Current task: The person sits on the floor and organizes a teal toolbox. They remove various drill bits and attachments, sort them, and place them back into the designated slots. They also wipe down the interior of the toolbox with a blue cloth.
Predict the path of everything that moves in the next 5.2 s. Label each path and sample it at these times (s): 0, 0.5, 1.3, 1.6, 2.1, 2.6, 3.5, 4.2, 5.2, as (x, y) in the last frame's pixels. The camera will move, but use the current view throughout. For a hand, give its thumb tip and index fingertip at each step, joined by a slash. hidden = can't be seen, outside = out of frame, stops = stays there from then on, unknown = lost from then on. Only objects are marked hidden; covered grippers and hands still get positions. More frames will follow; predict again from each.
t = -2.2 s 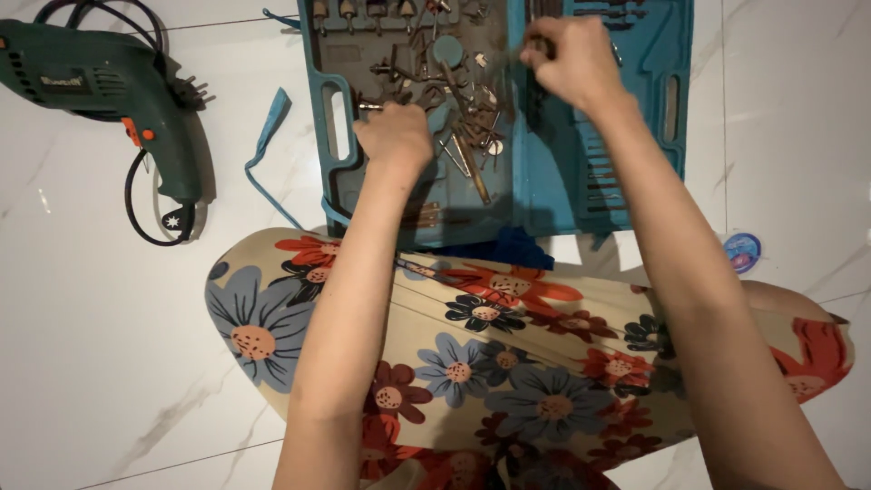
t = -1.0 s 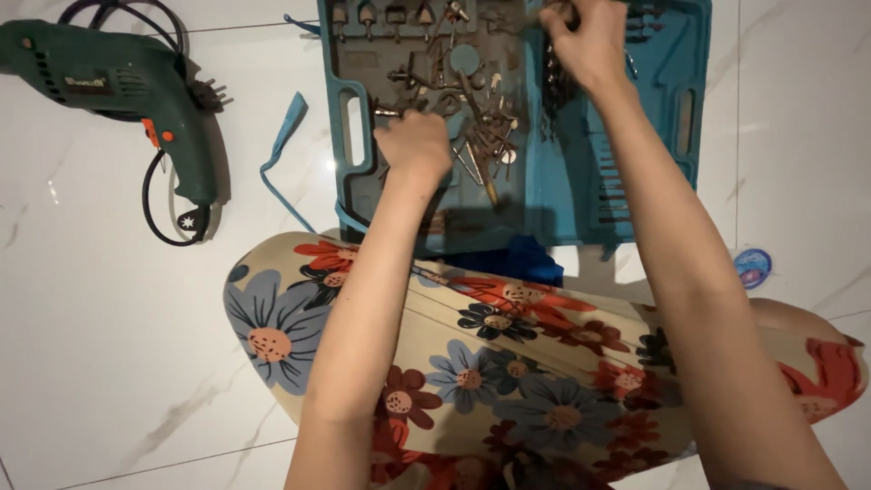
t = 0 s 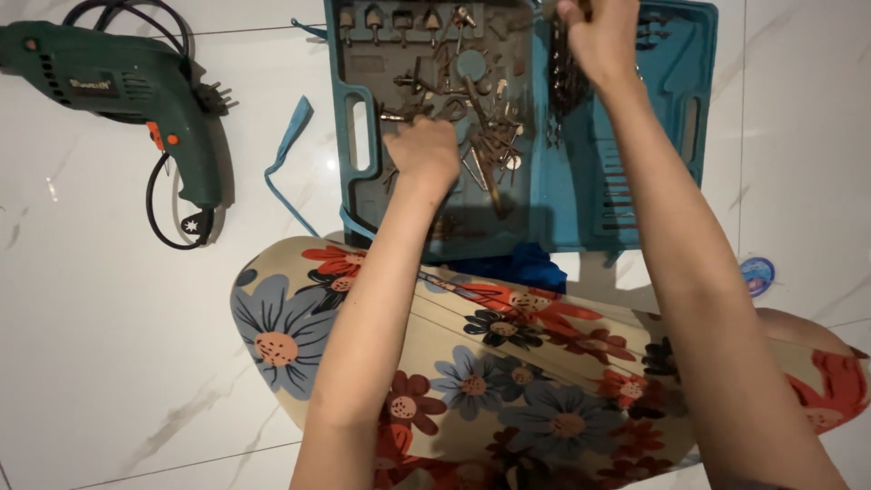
teal toolbox: (528, 122) (528, 122) (528, 122) (528, 122) (523, 124) (534, 102) (569, 30) (580, 31) (573, 104)
small cleaning brush: (558, 10) (546, 10) (550, 32) (558, 91) (703, 154) (685, 156) (600, 131) (529, 210) (620, 199)
left hand: (442, 159)/(437, 136) (440, 156)/(436, 136) (443, 155)/(439, 135) (437, 150)/(423, 116) (378, 151)/(329, 111) (386, 145)/(329, 115) (441, 142)/(408, 134) (464, 182)/(473, 159) (441, 143)/(415, 121)
right hand: (564, 2)/(581, 16) (549, 7)/(555, 11) (557, 28)/(556, 24) (574, 90)/(574, 71) (701, 157)/(700, 168) (681, 180)/(676, 171) (605, 147)/(608, 140) (532, 223)/(539, 212) (636, 173)/(651, 192)

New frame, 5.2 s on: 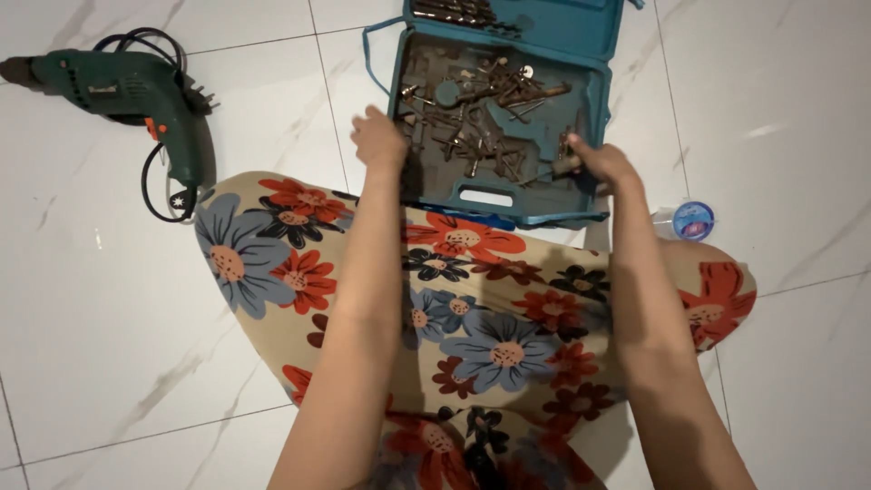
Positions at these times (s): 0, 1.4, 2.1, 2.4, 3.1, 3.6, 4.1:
teal toolbox: (506, 88) (465, 112) stops
small cleaning brush: (561, 166) (478, 142) (463, 117) (468, 114) (452, 97) (396, 114) (394, 119)
left hand: (399, 131)/(375, 115) (364, 104)/(350, 105) (358, 121)/(337, 129) (360, 120)/(340, 124) (357, 122)/(341, 129) stops
right hand: (566, 137)/(590, 160) (476, 151)/(488, 130) (465, 124)/(471, 113) (468, 125)/(477, 114) (446, 103)/(454, 95) (393, 131)/(395, 120) (386, 126)/(391, 115)

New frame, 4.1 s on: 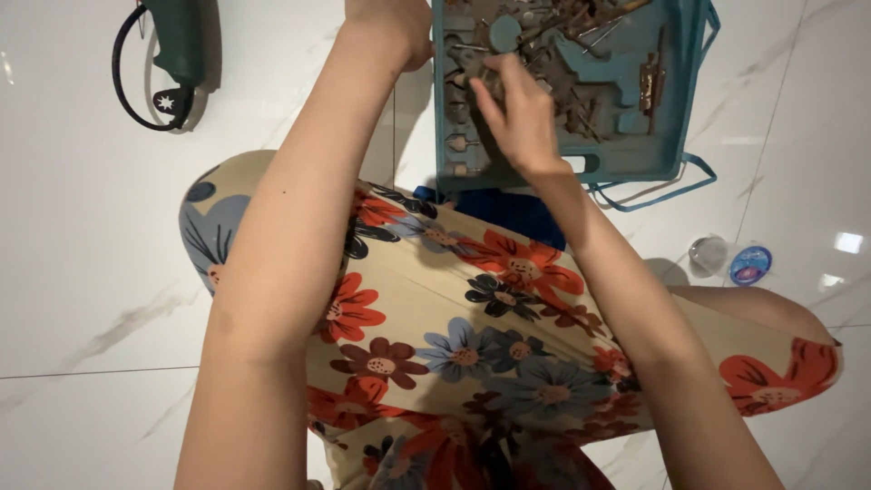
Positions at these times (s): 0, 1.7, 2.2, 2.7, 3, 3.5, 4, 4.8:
teal toolbox: (565, 82) (565, 82) (565, 82) (565, 82) (565, 82) (565, 82) (565, 82) (583, 38)
small cleaning brush: (490, 76) hidden hidden hidden (553, 28) (548, 80) (568, 73) (580, 90)
left hand: (428, 45)/(399, 58) (427, 55)/(422, 37) (428, 59)/(428, 42) (428, 56)/(422, 31) (426, 56)/(417, 37) (420, 49)/(420, 44) (428, 58)/(421, 55) (460, 94)/(434, 90)

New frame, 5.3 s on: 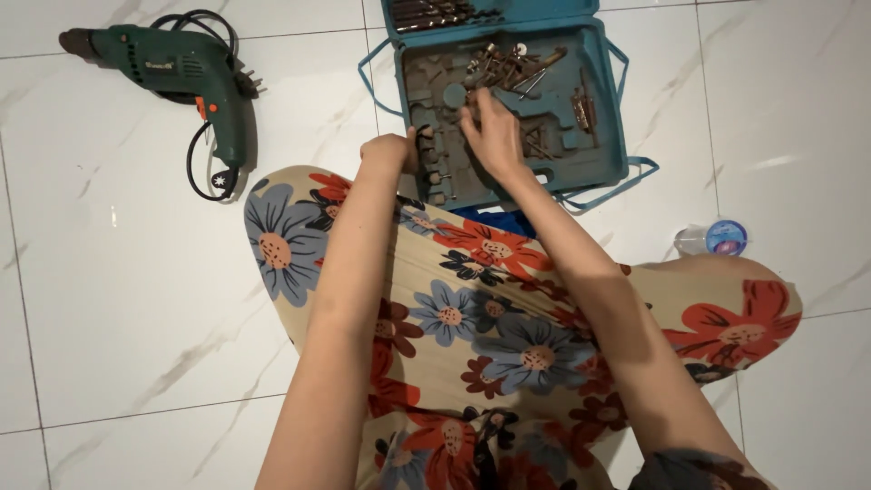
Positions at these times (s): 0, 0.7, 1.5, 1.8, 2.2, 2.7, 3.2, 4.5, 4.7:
small cleaning brush: (471, 103) (473, 108) (534, 99) (537, 109) (629, 102) (635, 112) (625, 116) (626, 124) (621, 122)
right hand: (463, 108)/(473, 103) (465, 114)/(475, 101) (530, 94)/(533, 95) (531, 107)/(540, 109) (630, 88)/(636, 97) (655, 98)/(656, 113) (644, 101)/(649, 114) (652, 109)/(646, 126) (643, 105)/(640, 123)

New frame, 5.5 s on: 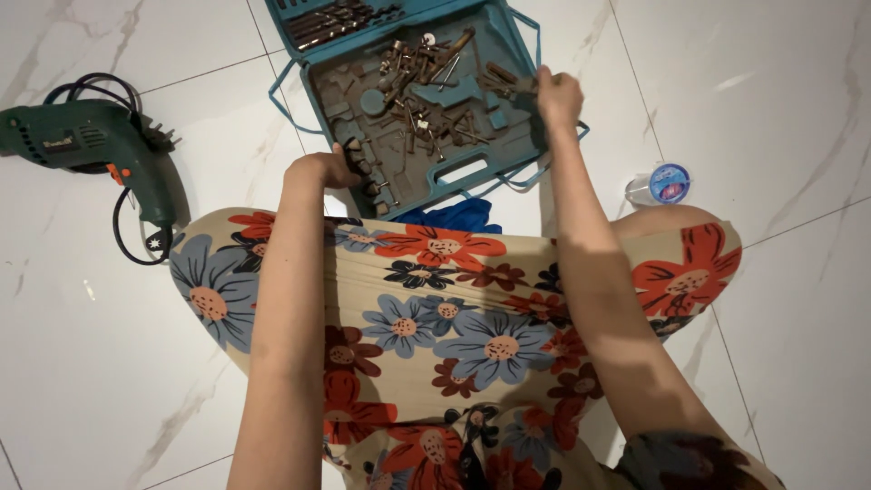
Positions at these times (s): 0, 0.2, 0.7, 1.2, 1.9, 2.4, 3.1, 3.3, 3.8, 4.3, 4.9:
small cleaning brush: (527, 86) (521, 58) (541, 85) (548, 77) (544, 85) (548, 69) (516, 76) (522, 72) (521, 61) (529, 69) (537, 70)
left hand: (360, 180)/(337, 142) (362, 180)/(336, 143) (361, 178)/(335, 141) (363, 179)/(335, 141) (364, 178)/(336, 141) (363, 179)/(335, 141) (364, 178)/(334, 141) (364, 178)/(334, 141) (366, 175)/(337, 140) (365, 173)/(338, 139) (353, 166)/(322, 125)
right hand: (545, 63)/(543, 86) (538, 43)/(531, 62) (553, 60)/(558, 76) (559, 63)/(567, 74) (556, 70)/(559, 84) (568, 61)/(560, 74) (528, 59)/(523, 76) (537, 60)/(531, 72) (530, 55)/(536, 60) (533, 60)/(545, 59) (555, 57)/(555, 73)

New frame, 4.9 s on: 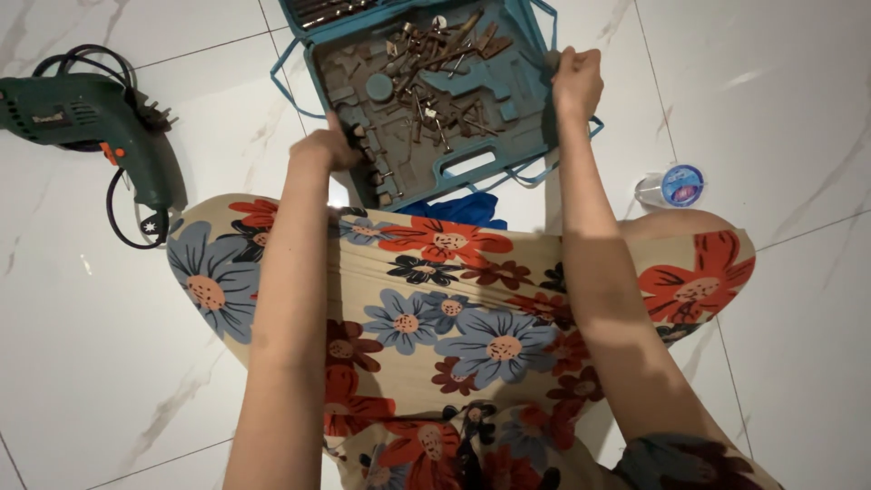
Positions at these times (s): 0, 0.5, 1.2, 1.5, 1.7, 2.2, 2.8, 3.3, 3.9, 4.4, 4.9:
teal toolbox: (427, 76) (430, 75) (435, 77) (440, 90) stops
small cleaning brush: (553, 60) (498, 49) (498, 36) (474, 48) (426, 98) (421, 86) (416, 85) (413, 88) (427, 82) (388, 95) (384, 101)
left hand: (358, 152)/(327, 108) (341, 157)/(335, 156) (342, 149)/(344, 144) (342, 149)/(343, 141) (340, 149)/(343, 142) (343, 147)/(343, 137) (343, 141)/(344, 134) stops
right hand: (572, 47)/(571, 64) (490, 38)/(494, 44) (482, 28)/(494, 27) (456, 46)/(465, 50) (414, 97)/(423, 100) (406, 83)/(417, 81) (404, 81)/(412, 77) (401, 83)/(413, 80) (417, 78)/(424, 76) (381, 101)/(388, 82) (378, 107)/(384, 91)

